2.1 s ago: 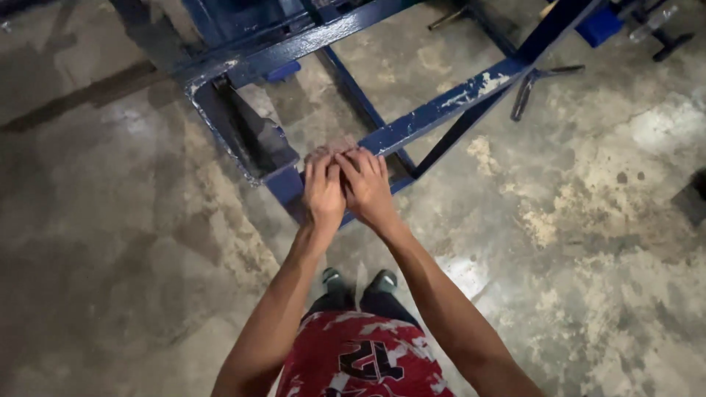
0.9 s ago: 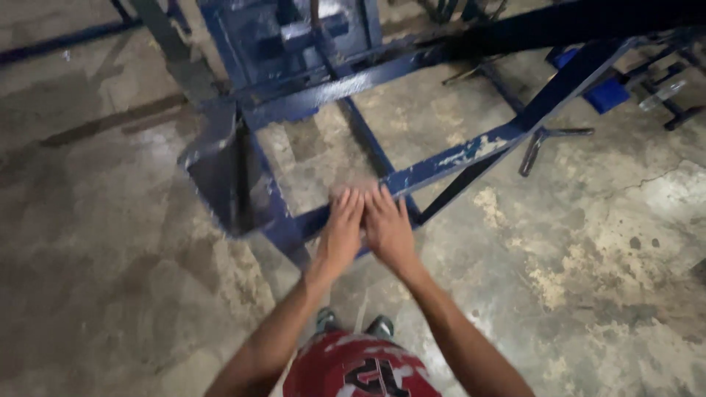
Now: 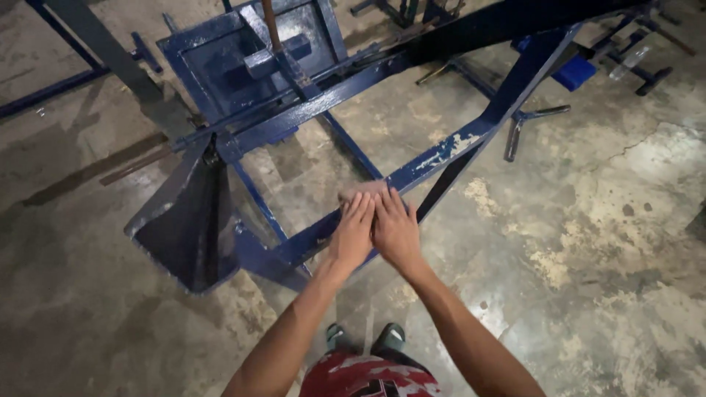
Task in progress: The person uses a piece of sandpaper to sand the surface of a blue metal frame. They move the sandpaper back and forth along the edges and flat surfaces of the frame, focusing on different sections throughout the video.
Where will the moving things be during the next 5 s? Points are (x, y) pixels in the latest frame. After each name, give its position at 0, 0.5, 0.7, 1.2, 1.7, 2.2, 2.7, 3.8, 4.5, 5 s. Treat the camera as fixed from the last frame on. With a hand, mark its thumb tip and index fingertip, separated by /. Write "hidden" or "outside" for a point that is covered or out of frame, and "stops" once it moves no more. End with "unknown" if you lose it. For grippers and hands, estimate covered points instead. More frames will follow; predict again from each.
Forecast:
brown piece of sandpaper: (364, 190) (369, 191) (374, 183) (384, 176) (384, 166) (389, 162) (395, 158) (410, 153) (428, 165) (423, 157)
left hand: (370, 224)/(372, 199) (370, 228)/(376, 201) (375, 215)/(381, 190) (384, 204)/(389, 181) (385, 194)/(392, 170) (391, 195)/(399, 169) (393, 187)/(403, 167) (406, 188)/(416, 163) (421, 192)/(432, 174) (417, 193)/(424, 165)
right hand: (376, 217)/(377, 196) (376, 216)/(382, 194) (383, 203)/(386, 183) (388, 198)/(394, 177) (391, 192)/(397, 165) (398, 188)/(404, 163) (402, 184)/(409, 159) (419, 182)/(422, 158) (418, 182)/(431, 165) (417, 180)/(427, 161)

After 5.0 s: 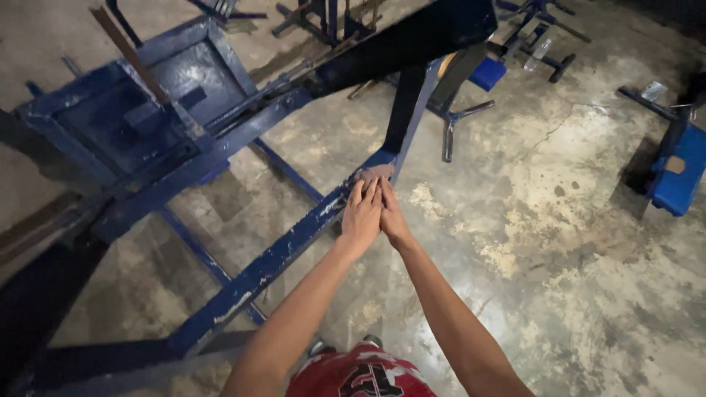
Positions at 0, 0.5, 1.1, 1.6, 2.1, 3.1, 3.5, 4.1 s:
brown piece of sandpaper: (375, 174) (373, 178) (365, 182) (362, 182) (360, 201) (345, 219) (335, 243) (323, 252)
left hand: (375, 213)/(377, 184) (378, 218)/(377, 186) (369, 226)/(358, 192) (356, 220)/(353, 190) (359, 236)/(350, 207) (351, 262)/(343, 233) (340, 286)/(327, 258) (332, 294)/(316, 265)
right hand: (373, 198)/(380, 176) (379, 192)/(377, 177) (367, 196)/(366, 184) (367, 194)/(363, 184) (359, 211)/(356, 206) (348, 232)/(348, 214) (339, 249)/(338, 239) (327, 258)/(328, 247)

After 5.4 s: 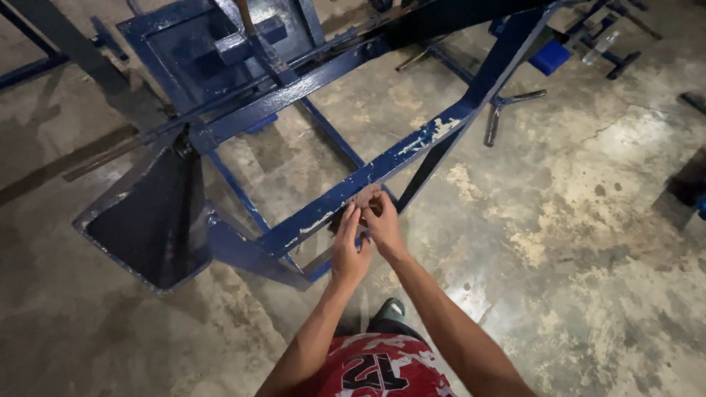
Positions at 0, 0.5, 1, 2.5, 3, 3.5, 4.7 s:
brown piece of sandpaper: (365, 198) (358, 203) (354, 207) (323, 229) (366, 203) (415, 200) (473, 157)
left hand: (366, 235)/(357, 206) (353, 236)/(351, 216) (358, 240)/(346, 217) (330, 254)/(311, 240) (366, 233)/(357, 211) (421, 217)/(414, 203) (470, 178)/(473, 166)
right hand: (365, 202)/(367, 197) (359, 210)/(362, 203) (353, 216)/(352, 209) (327, 236)/(325, 232) (374, 212)/(375, 204) (420, 211)/(418, 198) (477, 185)/(481, 163)

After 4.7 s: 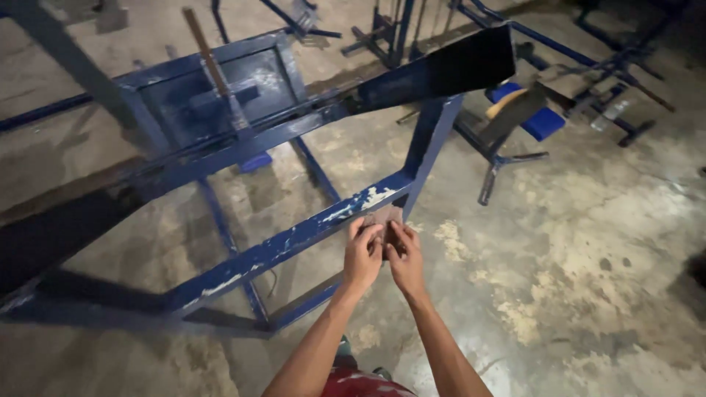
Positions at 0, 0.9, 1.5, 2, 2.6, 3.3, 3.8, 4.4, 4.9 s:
brown piece of sandpaper: (383, 218) (417, 169) (428, 155) (427, 146) (430, 134) (433, 132) (435, 131) (431, 131) (440, 124)
left hand: (377, 239)/(379, 228) (416, 192)/(412, 170) (437, 189)/(427, 157) (436, 176)/(426, 146) (442, 162)/(434, 129) (440, 162)/(439, 128) (440, 159)/(437, 127) (440, 156)/(435, 124) (444, 148)/(447, 116)
right hand: (389, 247)/(393, 225) (428, 190)/(426, 168) (437, 176)/(438, 151) (435, 164)/(434, 144) (435, 161)/(436, 136) (439, 161)/(439, 134) (442, 158)/(439, 131) (438, 160)/(436, 129) (445, 153)/(447, 122)

